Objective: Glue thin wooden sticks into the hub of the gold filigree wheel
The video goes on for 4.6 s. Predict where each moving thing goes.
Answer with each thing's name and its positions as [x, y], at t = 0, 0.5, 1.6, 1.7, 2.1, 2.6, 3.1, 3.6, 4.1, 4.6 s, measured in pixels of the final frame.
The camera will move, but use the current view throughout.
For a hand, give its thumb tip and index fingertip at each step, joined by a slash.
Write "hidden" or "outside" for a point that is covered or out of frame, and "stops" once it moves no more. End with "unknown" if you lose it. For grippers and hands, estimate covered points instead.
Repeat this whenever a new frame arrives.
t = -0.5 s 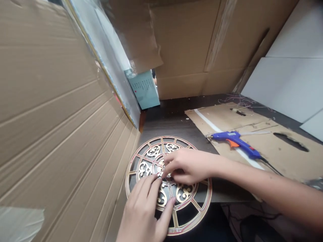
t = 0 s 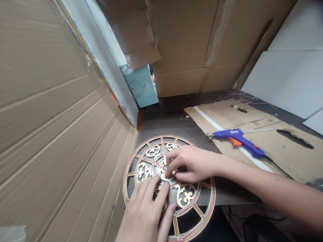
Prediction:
gold filigree wheel: [167, 170] [166, 170] [168, 177] [169, 177] [167, 174] stops
thin wooden stick: [174, 173] hidden [197, 195] [196, 190] [190, 186] [190, 182] [190, 183] [189, 184] [184, 181] [184, 182]
left hand: [166, 201]/[170, 182] [165, 202]/[171, 184] [169, 210]/[185, 199] [172, 199]/[188, 194] [168, 185]/[179, 182] [165, 182]/[173, 180] [166, 182]/[172, 184] [167, 182]/[172, 185] [164, 172]/[169, 179] [163, 171]/[166, 181]
right hand: [176, 174]/[166, 180] [168, 173]/[167, 177] [192, 199]/[185, 191] [191, 189]/[185, 188] [185, 185]/[174, 181] [185, 183]/[174, 179] [184, 183]/[175, 177] [181, 184]/[174, 177] [176, 183]/[176, 179] [178, 183]/[177, 179]

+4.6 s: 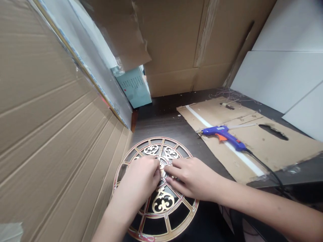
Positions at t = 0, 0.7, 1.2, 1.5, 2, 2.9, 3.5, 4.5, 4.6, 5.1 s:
gold filigree wheel: [158, 171] [157, 172] [156, 171] [156, 170] [156, 172] [156, 172] [164, 177] [168, 179] [167, 180] [168, 182]
left hand: [155, 169]/[157, 178] [153, 177]/[158, 178] [156, 182]/[157, 183] [157, 179]/[155, 190] [144, 170]/[148, 173] [155, 173]/[161, 177] [165, 183]/[172, 186] [165, 173]/[169, 176] [165, 173]/[169, 174] [168, 177]/[170, 178]
right hand: [168, 179]/[168, 175] [169, 179]/[168, 176] [169, 180]/[169, 178] [170, 179]/[168, 176] [170, 179]/[167, 177] [170, 179]/[166, 175] [174, 177]/[173, 176] [177, 176]/[172, 174] stops

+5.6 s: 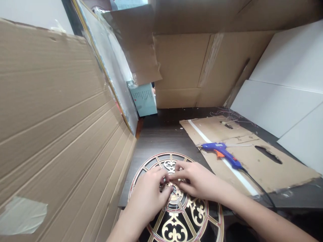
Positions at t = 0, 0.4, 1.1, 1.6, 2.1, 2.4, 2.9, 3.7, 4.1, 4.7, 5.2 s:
blue hot glue gun: [220, 149] [220, 149] [220, 149] [220, 149] [220, 149] [220, 147] [226, 142] [194, 164] stops
right hand: [179, 182]/[168, 183] [181, 191]/[170, 190] [179, 195]/[171, 194] [180, 199]/[174, 196] [208, 157]/[208, 158] [212, 154]/[228, 156] [220, 151]/[231, 149] [199, 171]/[200, 168] stops

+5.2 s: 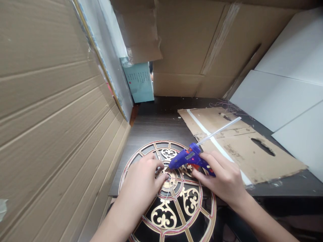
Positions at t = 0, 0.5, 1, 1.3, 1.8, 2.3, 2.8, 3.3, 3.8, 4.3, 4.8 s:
blue hot glue gun: [192, 155] [191, 155] [191, 156] [191, 156] [192, 156] [192, 156] [192, 156] [192, 155] [191, 155] [207, 143] [226, 136]
right hand: [198, 162]/[198, 159] [198, 162]/[198, 159] [197, 162]/[198, 158] [197, 162]/[198, 159] [199, 162]/[199, 159] [198, 162]/[199, 159] [198, 162]/[199, 158] [198, 162]/[198, 158] [198, 162]/[199, 158] [204, 153]/[212, 148] [216, 135]/[223, 139]

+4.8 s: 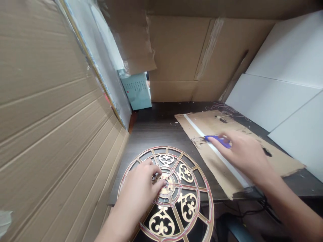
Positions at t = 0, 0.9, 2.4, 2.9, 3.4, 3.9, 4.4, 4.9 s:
gold filigree wheel: [164, 184] [164, 185] [164, 188] [164, 186] [164, 186] [165, 185] [160, 163] [160, 136]
thin wooden stick: hidden [167, 126] [163, 135] [162, 134] [162, 133] [162, 132] [175, 123] hidden
left hand: [163, 180]/[162, 178] [163, 179]/[163, 177] [162, 182]/[161, 179] [162, 182]/[162, 179] [163, 182]/[163, 179] [164, 181]/[164, 178] [160, 161]/[158, 158] [163, 134]/[159, 132]
right hand: [211, 139]/[219, 142] [156, 124]/[170, 137] [155, 136]/[162, 146] [154, 136]/[162, 146] [154, 136]/[161, 146] [154, 136]/[161, 146] [167, 121]/[166, 132] [162, 122]/[164, 121]

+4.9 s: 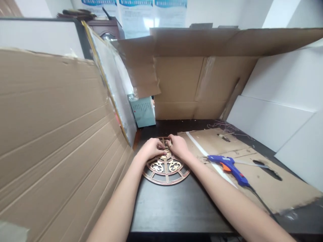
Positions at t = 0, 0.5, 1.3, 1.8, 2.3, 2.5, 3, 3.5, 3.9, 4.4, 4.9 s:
gold filigree wheel: [164, 154] [164, 158] [164, 158] [165, 158] [165, 158] [165, 158] [164, 160] [164, 161] [163, 162] [165, 162] [165, 160]
thin wooden stick: hidden hidden hidden hidden hidden hidden hidden [180, 179] [184, 189] stops
right hand: [165, 140]/[168, 139] [167, 142]/[166, 142] [166, 139]/[167, 144] [166, 140]/[166, 145] [166, 141]/[166, 144] [166, 141]/[166, 145] [169, 136]/[168, 137] [169, 190]/[166, 172] [180, 191]/[175, 190] [184, 189]/[176, 187] [182, 186]/[173, 184]

